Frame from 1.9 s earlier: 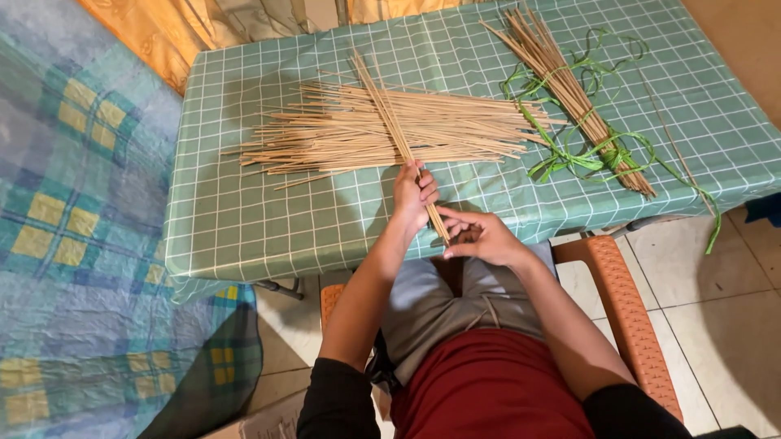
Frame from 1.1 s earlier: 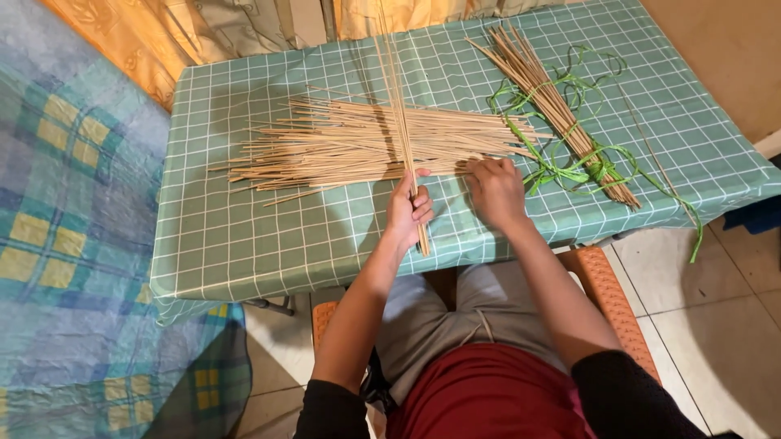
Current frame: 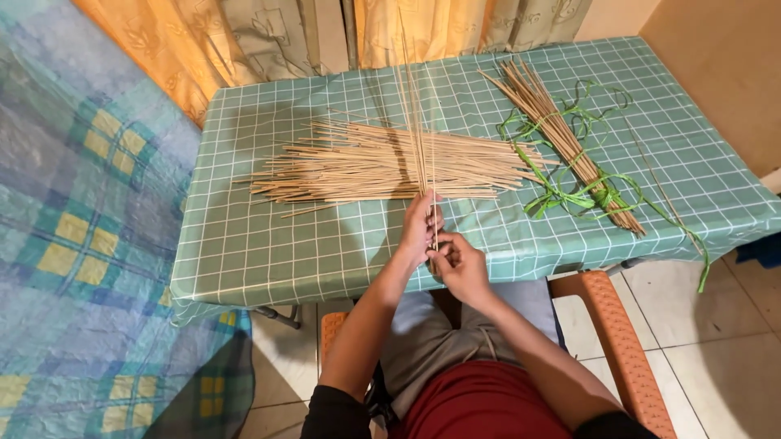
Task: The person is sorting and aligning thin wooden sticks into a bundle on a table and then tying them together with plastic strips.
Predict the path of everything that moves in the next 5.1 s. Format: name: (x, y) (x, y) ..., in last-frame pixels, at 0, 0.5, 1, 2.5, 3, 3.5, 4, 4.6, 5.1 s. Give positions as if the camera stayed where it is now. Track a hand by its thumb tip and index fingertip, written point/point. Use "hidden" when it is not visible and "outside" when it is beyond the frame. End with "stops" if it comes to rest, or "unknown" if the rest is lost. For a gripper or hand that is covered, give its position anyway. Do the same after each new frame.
few thin wooden sticks: hidden hidden hidden hidden hidden hidden (411, 175) (481, 157) (423, 174)
left hand: (431, 191)/(439, 198) (433, 190)/(438, 201) (406, 187)/(433, 195) (413, 188)/(437, 191) (415, 188)/(439, 188) (415, 186)/(440, 184) (415, 187)/(441, 184) (419, 189)/(438, 187) (430, 190)/(435, 210)
right hand: (431, 253)/(435, 239) (427, 257)/(436, 242) (437, 287)/(435, 232) (435, 271)/(439, 227) (459, 238)/(453, 226) (480, 181)/(478, 173) (511, 184)/(507, 182) (488, 222)/(482, 220) (434, 252)/(436, 258)

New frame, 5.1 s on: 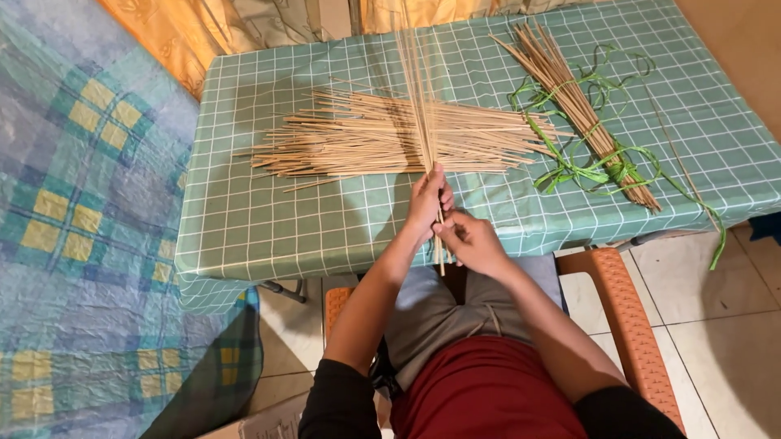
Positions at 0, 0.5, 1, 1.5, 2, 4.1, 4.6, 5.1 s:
loose bundle of thin wooden sticks: (426, 137) (406, 136) (411, 132) (414, 123) (420, 124) (392, 123) (393, 125) (396, 118)
left hand: (439, 163)/(444, 185) (419, 159)/(433, 176) stops
right hand: (442, 228)/(444, 234) (439, 259)/(455, 225) (441, 245)/(452, 209) (460, 196)/(457, 190) (477, 168)/(479, 168) unknown

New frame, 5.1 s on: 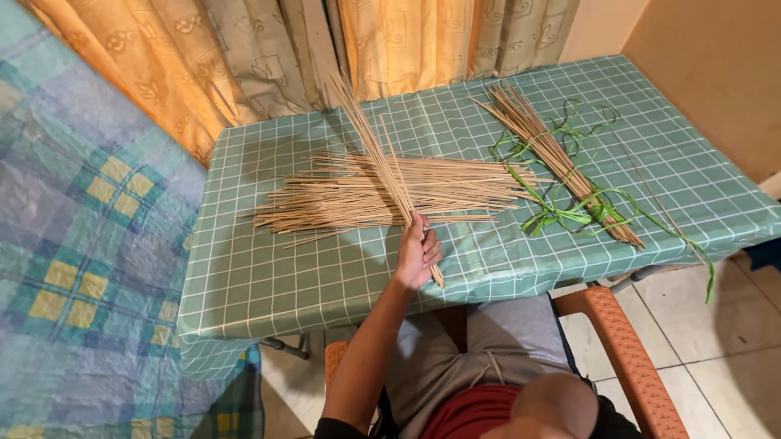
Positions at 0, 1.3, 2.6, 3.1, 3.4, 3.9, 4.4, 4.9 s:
thin wooden stick: hidden hidden (393, 232) (389, 222) (419, 216) (489, 151) (363, 162) hidden
right hand: outside/(537, 425) (500, 216)/(496, 212) (447, 257)/(444, 254) (489, 239)/(489, 239) (515, 234)/(517, 235) (512, 230)/(509, 228) (432, 275)/(432, 258) (437, 297)/(438, 263)

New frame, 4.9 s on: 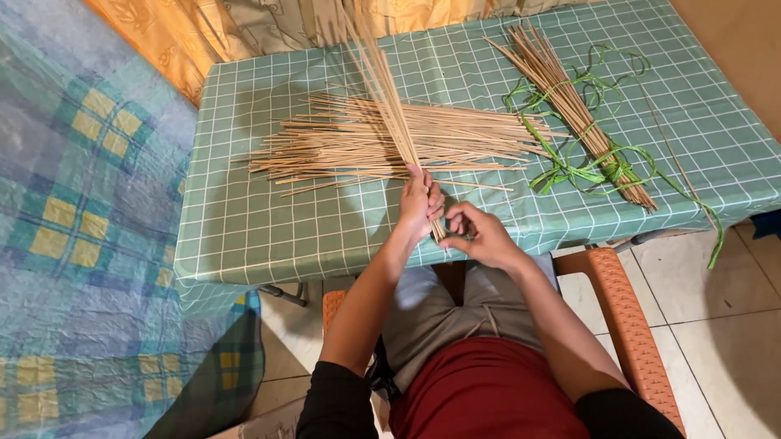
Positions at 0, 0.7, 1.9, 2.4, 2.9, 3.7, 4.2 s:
thin wooden stick: (406, 179) (405, 179) (409, 132) hidden hidden hidden hidden
left hand: (406, 163)/(429, 183) (401, 164)/(433, 183) (427, 164)/(442, 182) (439, 172)/(440, 194) (421, 166)/(434, 173) (394, 166)/(431, 174) (404, 164)/(435, 178)
right hand: (440, 255)/(444, 221) (471, 191)/(474, 184) (455, 213)/(449, 194) (435, 235)/(436, 209) (435, 237)/(429, 217) (432, 251)/(433, 215) (430, 245)/(443, 242)

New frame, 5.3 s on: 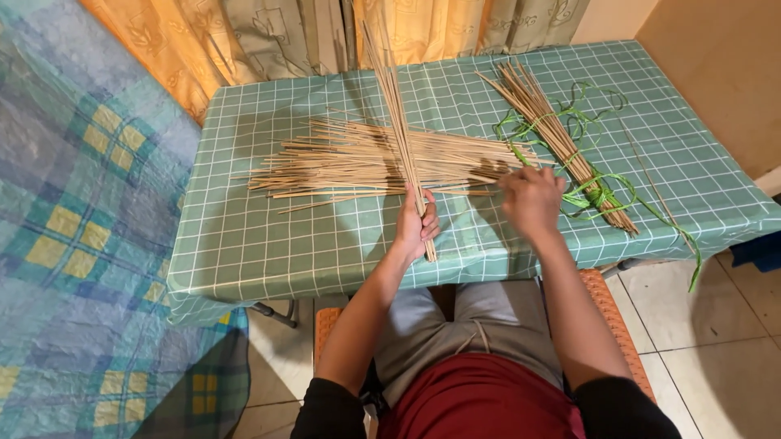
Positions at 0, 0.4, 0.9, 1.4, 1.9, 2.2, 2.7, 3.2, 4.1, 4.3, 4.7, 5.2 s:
loose bundle of thin wooden sticks: (403, 146) (399, 146) (399, 149) (393, 159) (400, 158) (407, 159) (409, 159) (401, 154) (405, 151) (405, 151) (400, 149) (399, 149)
few thin wooden sticks: (397, 172) (464, 142) (402, 152) hidden hidden hidden hidden hidden hidden hidden hidden hidden
thin wooden stick: hidden hidden hidden hidden hidden hidden hidden hidden hidden hidden (388, 188) (446, 154)
left hand: (404, 184)/(432, 198) (409, 184)/(431, 199) (434, 188)/(433, 207) (419, 184)/(426, 200) (409, 183)/(425, 200) (400, 185)/(429, 199) stops
right hand: (503, 188)/(502, 187) (497, 216)/(493, 213) (435, 243)/(436, 239) (443, 282)/(457, 262) (439, 283)/(452, 265) (440, 280)/(450, 267) (438, 275)/(448, 263) (435, 285)/(442, 261) (470, 196)/(471, 195) (466, 205)/(470, 195) (482, 195)/(481, 196) (472, 225)/(463, 217)

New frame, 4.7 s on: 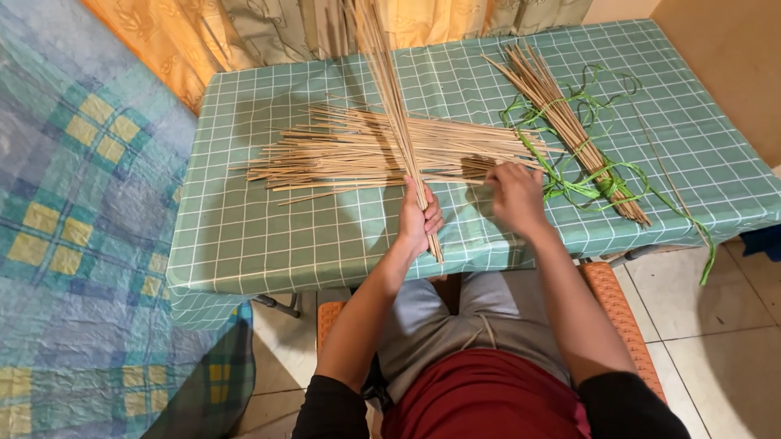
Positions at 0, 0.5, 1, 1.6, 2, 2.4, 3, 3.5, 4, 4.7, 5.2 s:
thin wooden stick: (390, 178) (450, 142) (380, 133) hidden hidden hidden hidden hidden hidden hidden hidden
thin wooden stick: hidden hidden hidden hidden hidden hidden (422, 157) (431, 156) (397, 154) hidden hidden
pale thin wooden stick: hidden hidden hidden hidden hidden hidden (398, 202) (398, 202) (398, 202) (395, 181) (416, 124)
left hand: (402, 177)/(429, 199) (402, 178)/(432, 196) (431, 177)/(438, 201) (409, 174)/(428, 197) (396, 177)/(431, 196) (401, 174)/(430, 194) (404, 174)/(431, 194) (418, 177)/(434, 193) (434, 177)/(438, 197) (425, 176)/(436, 197) (440, 181)/(436, 198)
right hand: (488, 185)/(487, 186) (478, 216)/(468, 209) (438, 243)/(439, 233) (442, 283)/(442, 238) (432, 264)/(448, 236) (465, 189)/(466, 178) (495, 181)/(491, 178) (461, 215)/(455, 198) (449, 216)/(452, 198) (487, 213)/(484, 212) (454, 226)/(454, 222)

